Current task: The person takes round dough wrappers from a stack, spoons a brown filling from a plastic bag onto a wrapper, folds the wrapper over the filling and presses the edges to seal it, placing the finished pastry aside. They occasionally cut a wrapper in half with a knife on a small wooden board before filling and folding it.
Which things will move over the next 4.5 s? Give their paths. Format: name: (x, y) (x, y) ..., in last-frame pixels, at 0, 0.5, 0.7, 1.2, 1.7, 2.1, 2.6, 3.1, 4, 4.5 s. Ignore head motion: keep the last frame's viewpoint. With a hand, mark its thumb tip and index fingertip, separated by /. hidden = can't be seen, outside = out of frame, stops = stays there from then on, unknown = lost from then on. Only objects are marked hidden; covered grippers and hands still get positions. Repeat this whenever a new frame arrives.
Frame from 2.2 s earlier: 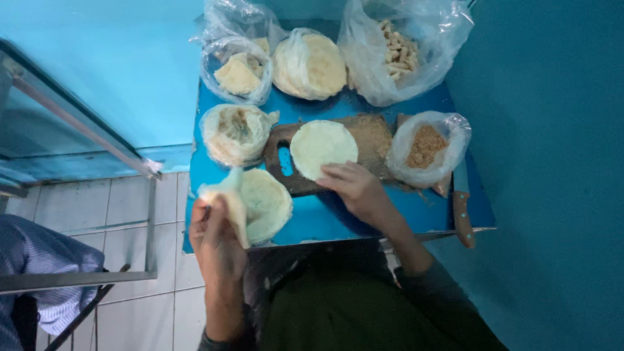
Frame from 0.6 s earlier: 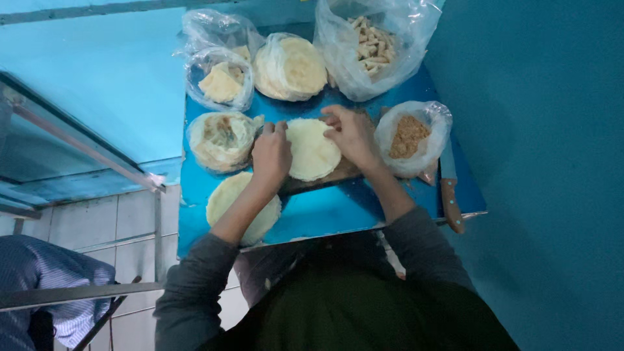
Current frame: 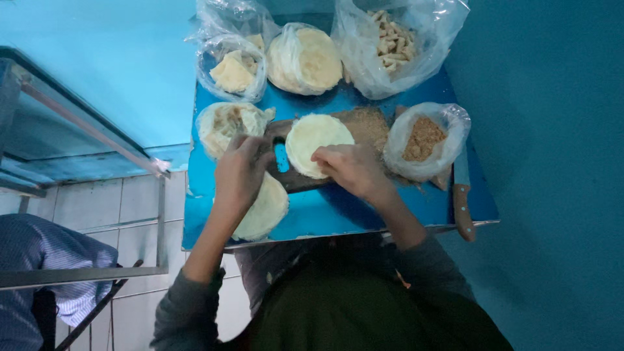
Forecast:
round dough wrapper: (255, 205) (255, 205) (255, 205) (252, 202) (251, 204) (253, 205) (306, 203) (312, 195) (309, 206) (304, 200)
left hand: (271, 156)/(265, 144) (216, 200)/(209, 193) (217, 204)/(205, 198) (227, 203)/(217, 201) (225, 202)/(214, 203) (233, 199)/(223, 198) (286, 198)/(282, 186) (317, 197)/(306, 184) (297, 206)/(297, 206) (290, 194)/(295, 193)
right hand: (320, 170)/(316, 159) (310, 168)/(308, 159) (305, 169)/(301, 163) (301, 169)/(300, 161) (302, 167)/(301, 161) (301, 176)/(300, 160) (314, 196)/(314, 183) (328, 190)/(319, 183) (327, 190)/(324, 188) (314, 209)/(315, 201)

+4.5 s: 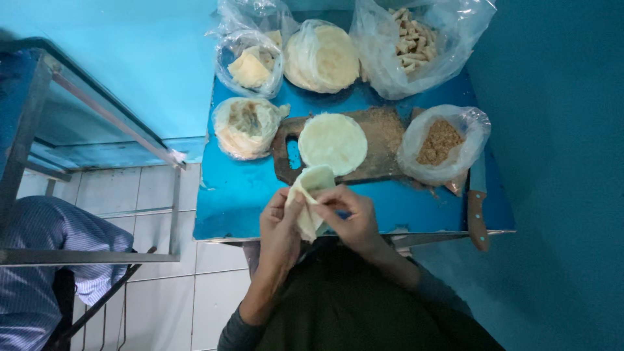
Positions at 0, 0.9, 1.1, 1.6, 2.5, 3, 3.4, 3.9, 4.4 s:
round dough wrapper: (311, 200) (317, 210) (302, 189) (315, 206) (204, 219) (207, 221) (237, 216) (274, 201) (318, 195)
round dough wrapper: hidden hidden (332, 201) (337, 212) (357, 97) (324, 143) (325, 144) (331, 145) (331, 145)
left hand: (297, 193)/(302, 192) (309, 199)/(308, 195) (304, 209)/(300, 206) (308, 214)/(302, 191) (188, 217)/(186, 212) (192, 218)/(188, 214) (224, 212)/(219, 204) (258, 210)/(260, 193) (311, 207)/(302, 191)
right hand: (321, 209)/(322, 201) (329, 202)/(335, 196) (341, 196)/(342, 180) (333, 196)/(329, 188) (335, 130)/(331, 125) (307, 163)/(303, 154) (308, 174)/(303, 160) (314, 196)/(311, 173) (334, 207)/(328, 200)

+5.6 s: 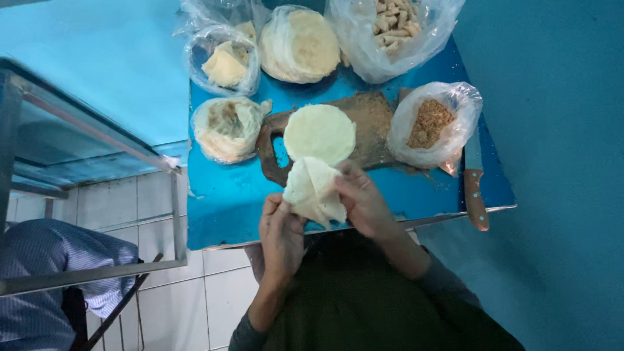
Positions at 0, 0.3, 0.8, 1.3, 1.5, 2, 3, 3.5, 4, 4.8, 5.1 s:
round dough wrapper: (312, 192) (303, 200) (313, 213) (312, 197) (320, 201) (320, 193) (308, 199) (210, 224) (216, 230) (224, 229) (222, 231)
round dough wrapper: hidden hidden hidden hidden hidden hidden (330, 195) (371, 167) (302, 142) (303, 140) (296, 147)
left hand: (286, 204)/(287, 197) (281, 208)/(270, 210) (290, 223)/(288, 204) (300, 214)/(298, 203) (299, 219)/(295, 215) (302, 211)/(291, 208) (292, 207)/(280, 194) (193, 225)/(184, 225) (205, 225)/(197, 225) (216, 225)/(205, 221) (213, 227)/(205, 223)
right hand: (337, 184)/(337, 175) (333, 184)/(326, 173) (321, 206)/(318, 192) (333, 206)/(323, 183) (332, 195)/(329, 180) (341, 192)/(342, 181) (329, 187)/(326, 181) (382, 145)/(368, 141) (305, 162)/(293, 151) (315, 148)/(312, 145) (305, 135)/(273, 120)

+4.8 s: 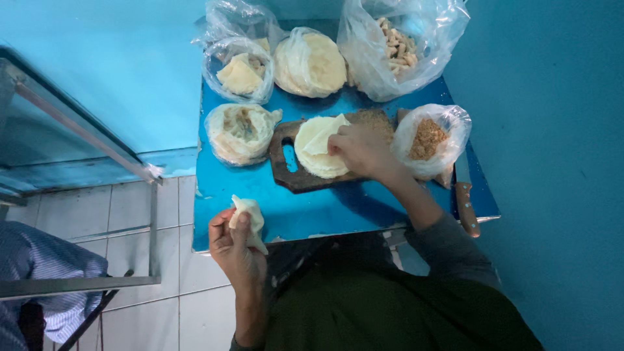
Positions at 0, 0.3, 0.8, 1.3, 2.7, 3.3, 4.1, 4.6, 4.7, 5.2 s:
round dough wrapper: (249, 221) (248, 224) (248, 225) (252, 225) (327, 145) (323, 147) (322, 146) (329, 146) stops
small stack of dough wrappers: hidden hidden hidden hidden hidden hidden hidden (319, 57) (319, 57) (303, 41)
left hand: (242, 217)/(230, 213) (238, 219)/(229, 215) (240, 217)/(229, 214) (252, 214)/(243, 210) (319, 129)/(315, 121) (313, 133)/(312, 115) (309, 137)/(310, 125) (317, 162)/(309, 149) (301, 180)/(292, 163) (204, 239)/(205, 232)
right hand: (335, 150)/(331, 148) (331, 136)/(304, 120) (344, 163)/(343, 157) (350, 166)/(347, 162) (360, 129)/(355, 106) (352, 122)/(350, 100) (356, 122)/(358, 101) (338, 94)/(336, 79) (330, 76)/(323, 57) (315, 24)/(318, 17)

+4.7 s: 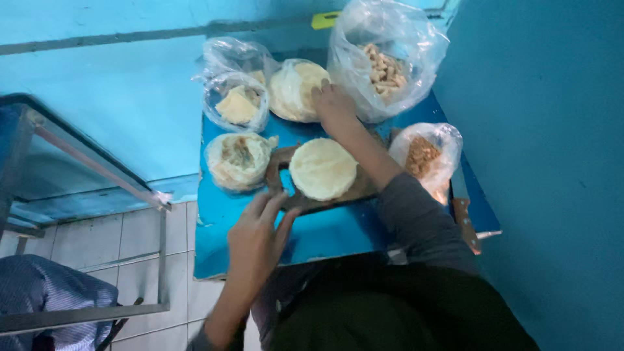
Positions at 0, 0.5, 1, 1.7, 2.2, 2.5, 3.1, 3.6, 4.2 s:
small stack of dough wrappers: (303, 90) (292, 76) (307, 25) (297, 231) (313, 220) (315, 221) (328, 238) (259, 233) (264, 232)
thin bunch of dough wrappers: hidden hidden hidden hidden hidden (330, 234) (362, 228) (458, 204) (315, 227)
left hand: (291, 214)/(282, 198) (202, 273)/(203, 266) (220, 262)/(221, 251) (252, 251)/(292, 220) (299, 247)/(321, 228) (302, 248)/(326, 231) (291, 236)/(317, 220) (236, 229)/(227, 230) (275, 220)/(312, 188)
right hand: (319, 107)/(311, 90) (303, 59)/(306, 53) outside (319, 271)/(315, 246) (336, 258)/(335, 235) (340, 233)/(337, 228) (379, 206)/(363, 204) (484, 189)/(474, 181) (338, 240)/(334, 228)

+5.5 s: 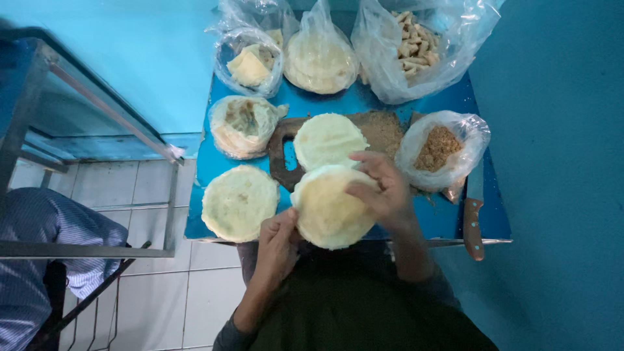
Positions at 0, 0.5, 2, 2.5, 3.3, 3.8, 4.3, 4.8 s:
thin bunch of dough wrappers: (334, 207) (320, 205) (323, 196) (323, 196) (323, 211) (324, 216) (326, 218) (321, 214)
left hand: (284, 211)/(309, 214) (305, 218)/(312, 216) (319, 223)/(315, 212) (320, 222)/(317, 212) (307, 214)/(311, 216) (317, 213)/(314, 210) (316, 224)/(307, 218) (301, 218)/(303, 212)
right hand: (347, 189)/(352, 158) (316, 223)/(325, 204) (330, 220)/(338, 201) (331, 214)/(341, 194) (341, 208)/(352, 196) (339, 214)/(350, 199) (337, 205)/(341, 198) (347, 199)/(345, 195)

